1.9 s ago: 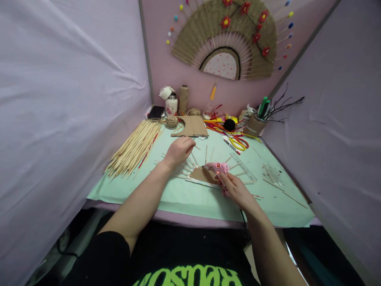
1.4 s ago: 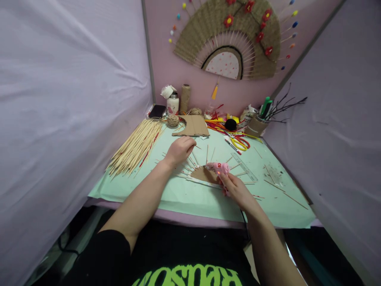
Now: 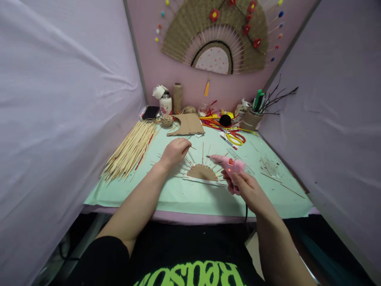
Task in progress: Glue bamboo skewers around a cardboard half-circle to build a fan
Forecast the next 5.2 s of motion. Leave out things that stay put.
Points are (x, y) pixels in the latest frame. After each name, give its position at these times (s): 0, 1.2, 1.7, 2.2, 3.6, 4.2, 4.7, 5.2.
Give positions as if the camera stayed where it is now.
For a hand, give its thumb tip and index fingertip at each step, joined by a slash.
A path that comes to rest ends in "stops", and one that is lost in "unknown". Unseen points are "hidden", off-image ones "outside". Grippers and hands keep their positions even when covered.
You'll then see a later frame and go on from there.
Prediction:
pink hot glue gun: (233, 168) (276, 175) stops
left hand: (189, 145)/(191, 148) (195, 156)/(197, 159) (196, 157)/(196, 160) (196, 158)/(196, 160) (196, 159)/(196, 160) (197, 158)/(198, 158) (197, 160)/(198, 159) (196, 158)/(202, 154)
right hand: (230, 170)/(226, 180) (214, 171)/(211, 166) (205, 172)/(201, 170) (206, 169)/(201, 166) (203, 169)/(199, 167) (203, 169)/(199, 167) (205, 168)/(200, 164) (210, 165)/(205, 157)

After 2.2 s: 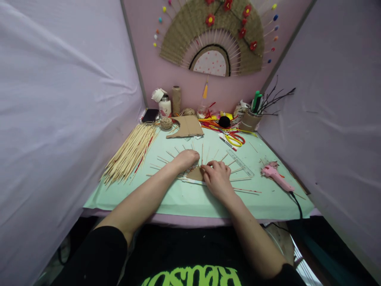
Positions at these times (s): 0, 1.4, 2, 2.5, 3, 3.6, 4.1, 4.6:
left hand: (195, 160)/(196, 162) (195, 161)/(195, 162) (196, 160)/(198, 160) (196, 162)/(197, 161) (195, 160)/(202, 156) stops
right hand: (205, 171)/(201, 168) (203, 171)/(199, 169) (203, 171)/(198, 169) (204, 170)/(199, 166) (209, 167)/(204, 159) (207, 169)/(201, 164) (206, 170)/(200, 165) (205, 170)/(200, 167)

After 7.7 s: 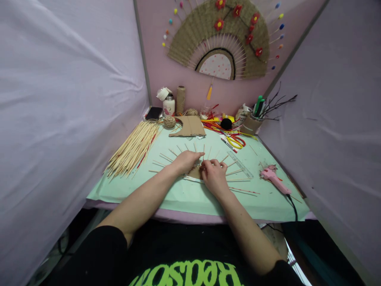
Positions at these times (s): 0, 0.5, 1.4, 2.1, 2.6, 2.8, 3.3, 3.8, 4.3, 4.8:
left hand: (196, 161)/(204, 154) (196, 162)/(204, 154) (197, 161)/(203, 154) (197, 161)/(204, 154) (195, 156)/(203, 151) (196, 153)/(200, 151) (197, 150)/(193, 154) (194, 146)/(191, 152) (196, 179)/(200, 173) (209, 197)/(202, 176)
right hand: (206, 169)/(201, 168) (206, 169)/(201, 167) (205, 169)/(201, 167) (204, 169)/(200, 163) (213, 163)/(213, 158) (211, 161)/(210, 161) (258, 149)/(256, 150) (251, 145)/(254, 142) (204, 161)/(200, 164) (198, 165)/(196, 167)

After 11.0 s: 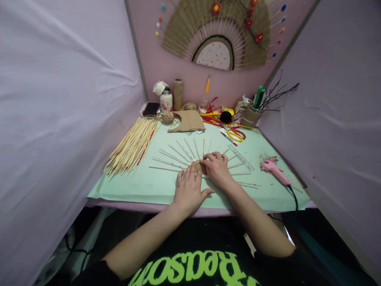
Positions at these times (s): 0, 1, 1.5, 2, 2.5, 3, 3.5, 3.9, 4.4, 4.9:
right hand: (204, 163)/(200, 163) (205, 163)/(200, 163) (203, 165)/(200, 163) (203, 164)/(199, 164) (209, 161)/(201, 152) (206, 164)/(198, 157) (206, 164)/(199, 160) stops

